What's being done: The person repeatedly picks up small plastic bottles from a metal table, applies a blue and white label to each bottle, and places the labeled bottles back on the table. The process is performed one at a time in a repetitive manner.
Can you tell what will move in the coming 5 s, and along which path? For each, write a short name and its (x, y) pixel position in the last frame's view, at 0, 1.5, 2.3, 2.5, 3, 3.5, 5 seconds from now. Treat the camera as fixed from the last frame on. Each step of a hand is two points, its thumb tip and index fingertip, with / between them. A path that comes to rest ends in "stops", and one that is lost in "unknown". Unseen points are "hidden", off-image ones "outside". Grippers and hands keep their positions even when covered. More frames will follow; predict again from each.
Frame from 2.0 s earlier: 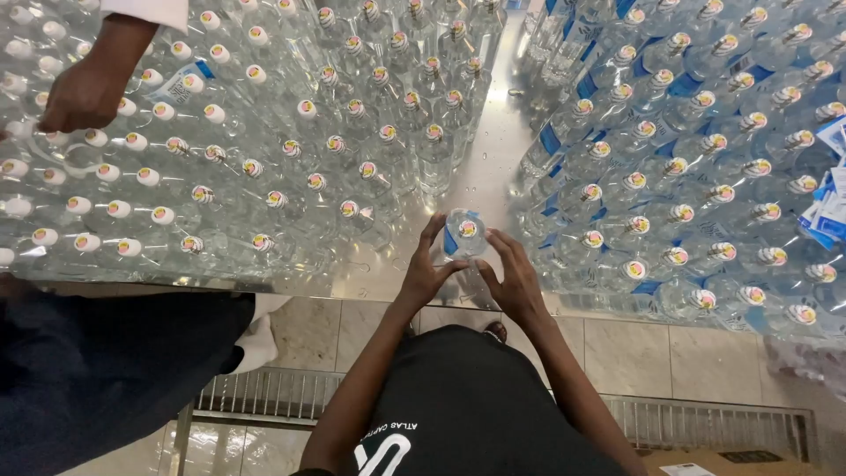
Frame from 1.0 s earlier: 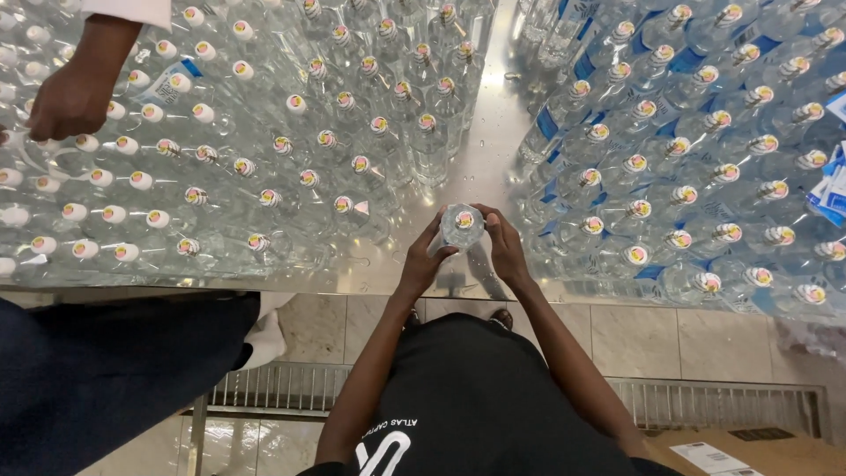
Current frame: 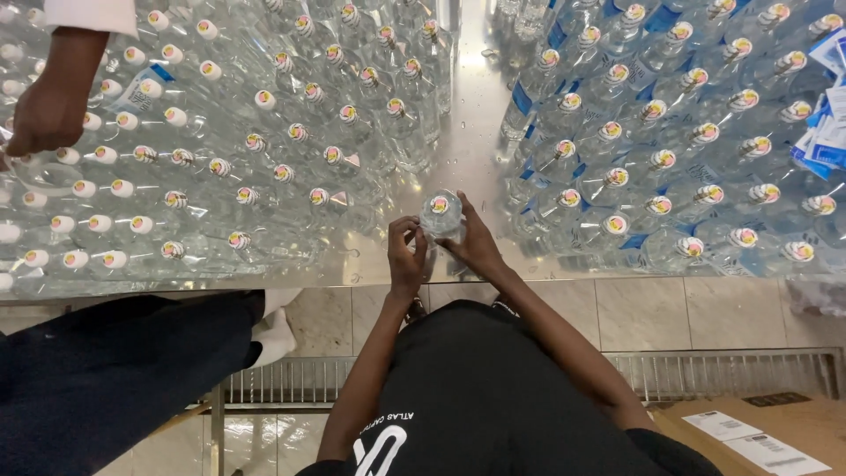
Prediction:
clear plastic bottle: (440, 217) outside (535, 6) (533, 8) (529, 14) stops
clear plastic bottle: (403, 136) (403, 136) (403, 136) (403, 136) (403, 136) (403, 136) (425, 178)
blue and white label: hidden hidden outside (837, 99) (490, 226) (455, 257) (413, 280)
left hand: (418, 228)/(417, 228) (400, 277)/(403, 269) (440, 263)/(444, 256) (468, 255)/(474, 250) (459, 196)/(473, 225) (440, 212)/(452, 249) (418, 284)/(413, 265)
right hand: (434, 238)/(461, 185) outside outside outside (523, 191)/(507, 188) (446, 214)/(460, 230) (415, 197)/(447, 165)

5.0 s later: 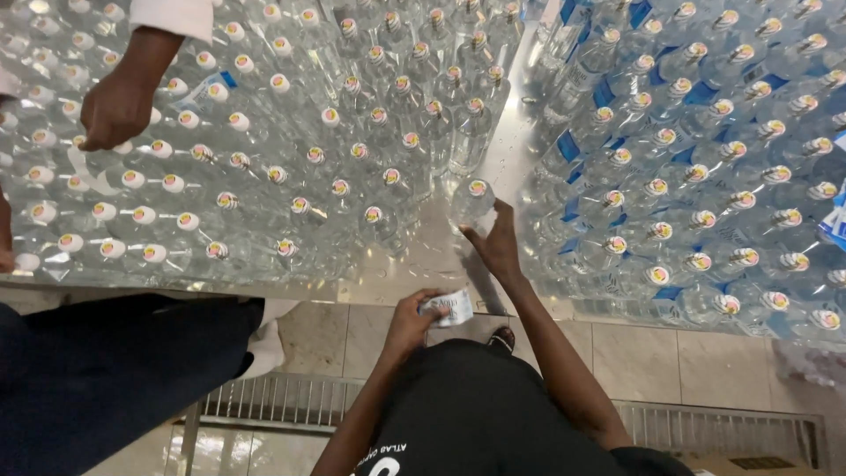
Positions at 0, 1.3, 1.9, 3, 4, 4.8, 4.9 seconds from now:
clear plastic bottle: (471, 210) (477, 223) (480, 218) (481, 217) (476, 218) (518, 152) (535, 127)
blue and white label: (448, 308) (491, 196) (484, 190) (479, 219) (475, 226) (516, 136) hidden
left hand: (454, 313)/(448, 293) (491, 186)/(483, 184) (486, 195)/(480, 170) (469, 215)/(467, 185) (448, 215)/(451, 216) (452, 231)/(447, 220) (450, 242)/(446, 229)
right hand: (461, 227)/(493, 200) (495, 218)/(502, 210) (499, 193)/(500, 175) (506, 211)/(499, 192) (501, 221)/(500, 199) (523, 136)/(530, 124) (537, 106)/(549, 94)

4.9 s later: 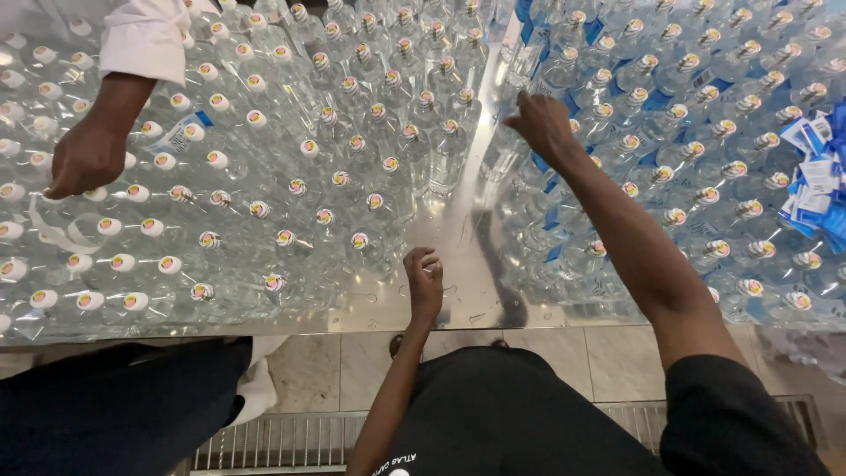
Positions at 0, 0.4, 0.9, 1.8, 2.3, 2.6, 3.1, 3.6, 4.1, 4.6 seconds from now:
clear plastic bottle: (509, 145) (539, 116) hidden hidden hidden hidden hidden hidden hidden hidden
clear plastic bottle: (447, 159) (447, 159) (447, 159) (447, 159) (447, 159) (447, 159) (447, 159) (447, 159) (447, 167) (474, 243)
blue and white label: hidden hidden hidden outside outside (618, 245) (464, 275) (431, 265) (415, 283) (432, 269)
left hand: (437, 263)/(432, 250) (409, 276)/(407, 267) (435, 307)/(440, 302) (507, 292)/(509, 287) (547, 281)/(550, 278) (536, 245)/(536, 230) (440, 269)/(483, 242) (442, 269)/(435, 255) (437, 298)/(418, 286) (457, 288)/(426, 257)
right hand: (508, 126)/(519, 114) (548, 100)/(561, 94) (750, 148)/(757, 132) outside outside (632, 242)/(624, 226) (429, 294)/(441, 302) (433, 210)/(441, 220) (426, 176)/(463, 147) (456, 260)/(495, 226)

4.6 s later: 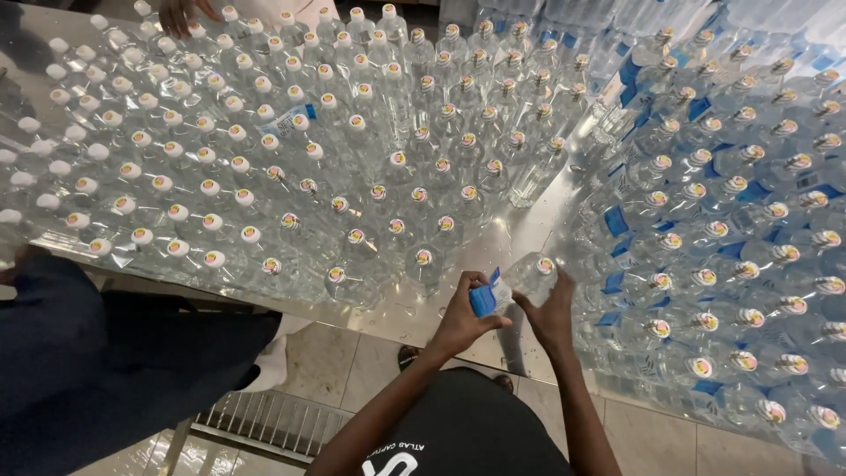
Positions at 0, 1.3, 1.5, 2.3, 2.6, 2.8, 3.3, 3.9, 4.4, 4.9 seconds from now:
blue and white label: (489, 296) (521, 317) (536, 317) (555, 268) (545, 267) (541, 261) (541, 270) (536, 285) (532, 287) (527, 287)
left hand: (510, 321)/(485, 282) (503, 294)/(504, 264) (523, 286)/(522, 258) (551, 255)/(546, 254) (545, 261)/(543, 249) (538, 257)/(544, 249) (536, 261)/(546, 253) (527, 265)/(541, 254) (519, 270)/(535, 256) (509, 275)/(516, 266)
right hand: (512, 293)/(557, 270) (555, 331)/(546, 294) (593, 323)/(552, 283) (576, 273)/(579, 264) (565, 279)/(565, 266) (564, 275)/(563, 259) (565, 277)/(563, 257) (564, 287)/(564, 265) (560, 295)/(563, 270) (558, 295)/(556, 273)

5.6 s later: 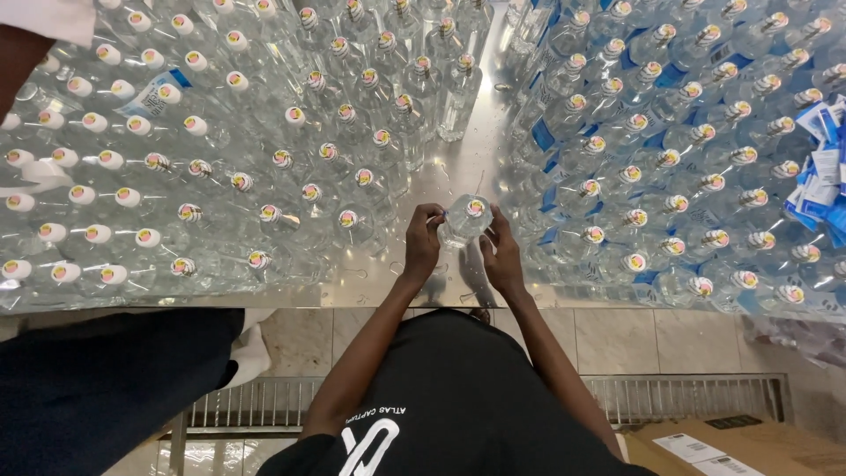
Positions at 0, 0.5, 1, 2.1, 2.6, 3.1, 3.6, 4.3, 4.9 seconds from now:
clear plastic bottle: (467, 219) (466, 231) (506, 184) (535, 185) stops
clear plastic bottle: (360, 235) (360, 235) (360, 235) (360, 235) (360, 235) (360, 235) (360, 235) (357, 240) (442, 244)
blue and white label: (461, 227) (480, 207) (501, 185) (531, 193) stops
blue and white label: hidden hidden hidden outside (640, 220) (486, 233) (432, 270) (357, 318) (405, 269)
left hand: (438, 213)/(441, 215) (436, 227)/(436, 216) (497, 241)/(487, 214) (496, 248)/(501, 240) (545, 224)/(548, 201) (443, 226)/(474, 233) (415, 230)/(427, 273) (372, 313)/(365, 308) (427, 279)/(398, 275)
right hand: (483, 236)/(492, 204) (457, 235)/(470, 207) (523, 182)/(516, 160) outside (710, 197)/(706, 191) (517, 206)/(524, 206) (434, 238)/(445, 261) (331, 234)/(346, 217) (435, 241)/(450, 223)

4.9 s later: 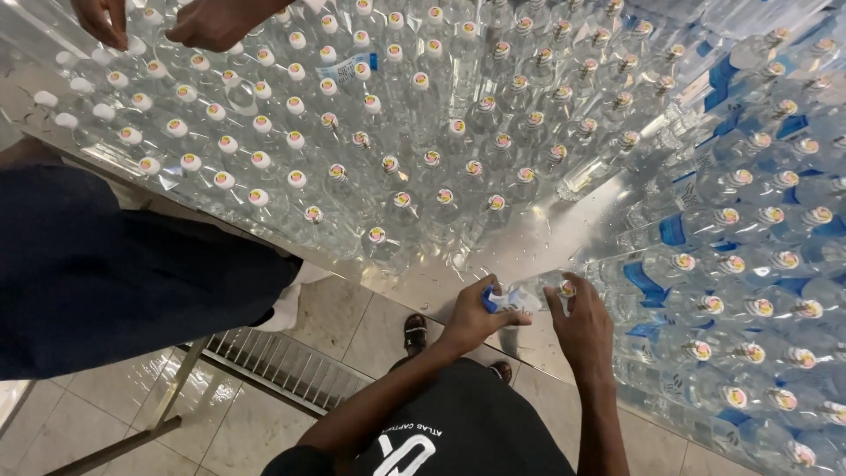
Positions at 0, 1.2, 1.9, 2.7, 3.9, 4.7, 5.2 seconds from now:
clear plastic bottle: (546, 292) (578, 293) (574, 298) (570, 298) (565, 293) (560, 293) (556, 294)
blue and white label: (509, 300) (580, 326) (573, 296) (582, 284) (564, 288) (555, 296) hidden
left hand: (528, 319)/(499, 303) (565, 328)/(563, 290) (574, 272)/(577, 265) (581, 271)/(580, 258) (548, 284)/(565, 264) (538, 279)/(557, 265) (532, 286)/(532, 282)
right hand: (545, 286)/(564, 276) (628, 338)/(604, 320) (593, 297)/(597, 277) (611, 293)/(608, 281) (581, 307)/(583, 279) (577, 312)/(585, 283) (546, 299)/(569, 270)

